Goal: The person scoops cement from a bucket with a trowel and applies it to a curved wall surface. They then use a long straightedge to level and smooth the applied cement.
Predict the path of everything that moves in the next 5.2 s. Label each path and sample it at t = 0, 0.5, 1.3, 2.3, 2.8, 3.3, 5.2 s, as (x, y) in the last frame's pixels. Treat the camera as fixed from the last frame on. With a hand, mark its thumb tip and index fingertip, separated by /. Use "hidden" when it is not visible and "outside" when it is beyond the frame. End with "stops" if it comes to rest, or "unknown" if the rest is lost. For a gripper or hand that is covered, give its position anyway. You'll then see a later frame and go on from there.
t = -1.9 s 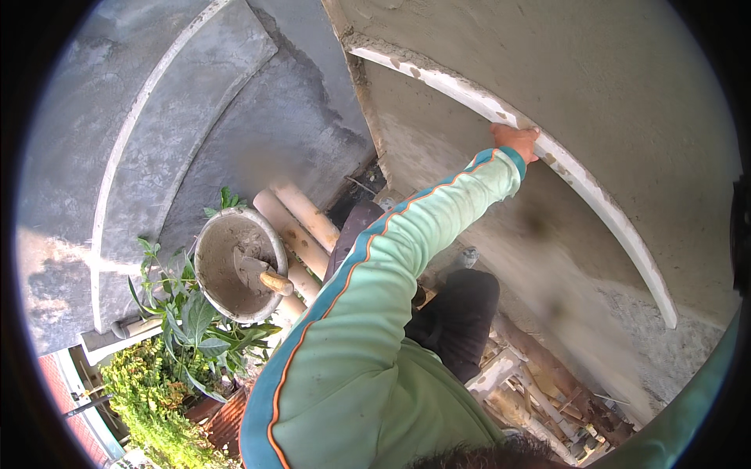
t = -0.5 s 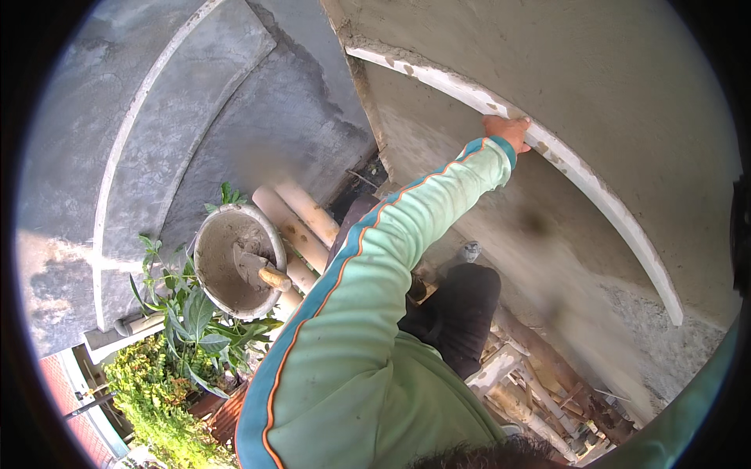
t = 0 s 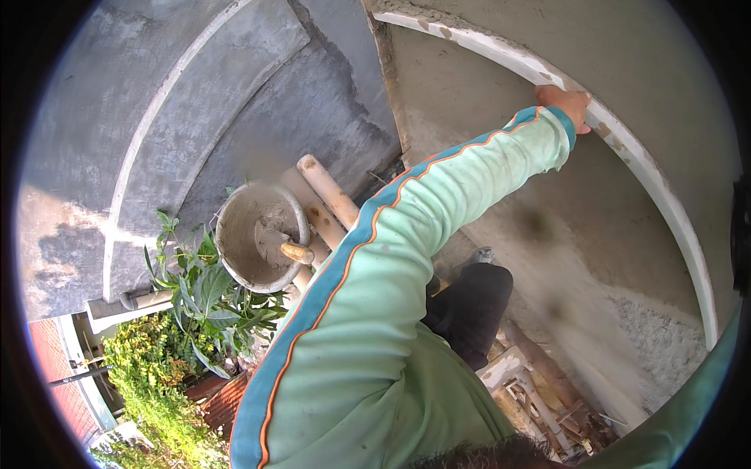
long white straightedge: (566, 86) (517, 150) (467, 214) (493, 231) (516, 254) hidden (514, 464)
left hand: (585, 95)/(561, 96) (533, 168)/(512, 165) (472, 249)/(457, 238) (484, 235)/(484, 231) (507, 271)/(514, 254) (594, 460)/(687, 343) (431, 215)/(431, 204)

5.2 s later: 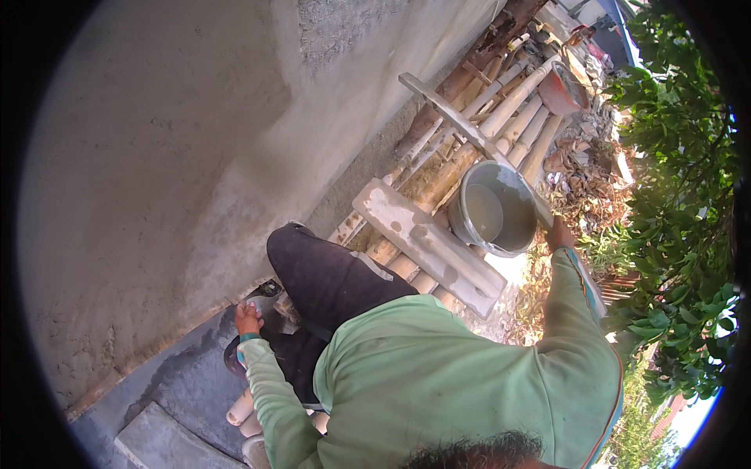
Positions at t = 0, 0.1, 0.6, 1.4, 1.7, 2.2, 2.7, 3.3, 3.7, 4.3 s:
long white straightedge: (512, 174) (484, 154) (451, 151) stops
grey cement bucket: (255, 453) (255, 453) (255, 453) (255, 453) (255, 453) (255, 453) (255, 453) (255, 453) (255, 453) (295, 446)
left hand: (251, 303)/(245, 300) (251, 303)/(246, 301) (261, 289)/(250, 290) (261, 276)/(248, 278) (263, 271)/(249, 273) (266, 273)/(251, 273) (264, 275)/(249, 274) (262, 274)/(250, 274) (258, 289)/(238, 283) outside
right hand: (547, 232)/(554, 219) (531, 237)/(538, 222) (529, 212)/(532, 203) (448, 214)/(450, 214) (394, 230)/(398, 233) (406, 220)/(411, 228) (461, 200)/(467, 211) (79, 260)/(89, 263) (298, 172)/(291, 153) (286, 444)/(279, 443)

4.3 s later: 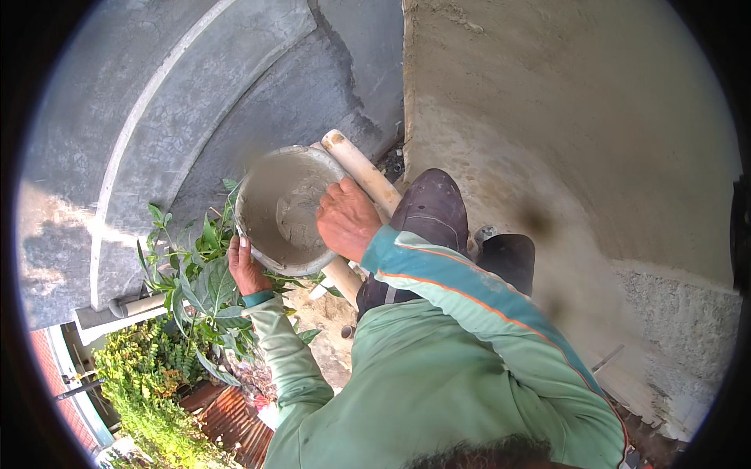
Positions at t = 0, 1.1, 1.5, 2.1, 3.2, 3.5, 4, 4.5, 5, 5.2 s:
grey cement bucket: (291, 211) (320, 225) (316, 254) (335, 237) (315, 252) (319, 240) (331, 237) (307, 249) (320, 236) (335, 235)
wooden-handled trowel: (309, 215) (339, 211) (443, 184) (363, 219) (492, 102) (412, 145) (366, 247) (369, 253) (399, 174) (359, 228)
left hand: (248, 241)/(236, 234) (301, 268)/(270, 239) (295, 299)/(267, 276) (321, 267)/(288, 229) (287, 292)/(264, 268) (303, 272)/(273, 237) (313, 267)/(284, 226) (280, 281)/(257, 254) (299, 268)/(272, 234) (317, 262)/(286, 222)
right hand: (335, 225)/(332, 212) (367, 229)/(377, 215) (441, 166)/(448, 175) (396, 223)/(399, 214) (500, 110)/(501, 119) (450, 162)/(456, 155) (392, 253)/(400, 245) (401, 250)/(407, 254) (442, 189)/(450, 175) (386, 230)/(394, 222)

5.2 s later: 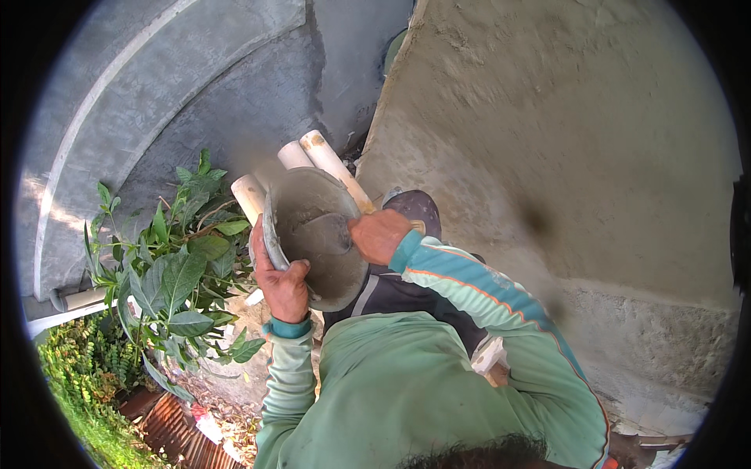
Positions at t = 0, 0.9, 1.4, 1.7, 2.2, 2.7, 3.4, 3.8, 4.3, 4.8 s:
grey cement bucket: (315, 238) (287, 243) (302, 229) (296, 230) (275, 252) (278, 240) (294, 241) (277, 248) (278, 245) (308, 233)
wooden-handled trowel: (331, 233) (430, 154) (336, 192) (321, 255) (324, 249) (377, 146) (315, 252) (303, 245) outside (332, 249)
left hand: (298, 265)/(265, 219) (264, 278)/(236, 242) (282, 252)/(256, 207) (279, 250)/(254, 206) (244, 287)/(219, 253) (249, 271)/(224, 232) (274, 264)/(251, 212) (244, 278)/(220, 238) (245, 277)/(222, 239) (292, 254)/(272, 199)
right hand: (364, 237)/(371, 230) (445, 154)/(449, 162) (369, 212)/(374, 199) (354, 256)/(361, 249) (366, 244)/(374, 244) (419, 166)/(425, 159) (352, 255)/(358, 246) (352, 251)/(362, 240) outside/(505, 6) (364, 244)/(367, 232)

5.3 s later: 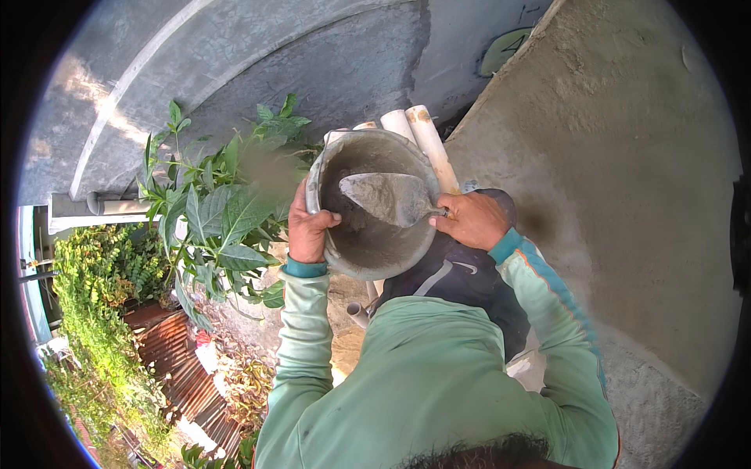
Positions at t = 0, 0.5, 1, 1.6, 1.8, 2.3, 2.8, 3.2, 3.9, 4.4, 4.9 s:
grey cement bucket: (372, 204) (363, 207) (419, 188) (403, 193) (390, 196) (384, 199) (428, 188) (432, 188) (380, 211) (390, 206) (422, 185)
wooden-handled trowel: (397, 199) (621, 64) (418, 193) (423, 193) (435, 192) (612, 41) (458, 155) (418, 212) (565, 154) (478, 145) (409, 216)
left hand: (332, 221)/(318, 172) (318, 225)/(302, 183) (391, 213)/(396, 144) (364, 212)/(353, 153) (346, 218)/(332, 167) (335, 224)/(319, 179) (398, 205)/(400, 142) (398, 198)/(403, 137) (341, 231)/(327, 180) (356, 222)/(345, 167) (389, 198)/(394, 131)
right hand: (435, 225)/(446, 216) (619, 88)/(622, 103) (456, 216)/(461, 205) (463, 220)/(472, 213) (475, 221)/(485, 211) (614, 59)/(617, 75) (486, 183)/(497, 172) (450, 233)/(456, 227) (607, 139)/(612, 150) (528, 165)/(533, 150) (441, 231)/(448, 222)

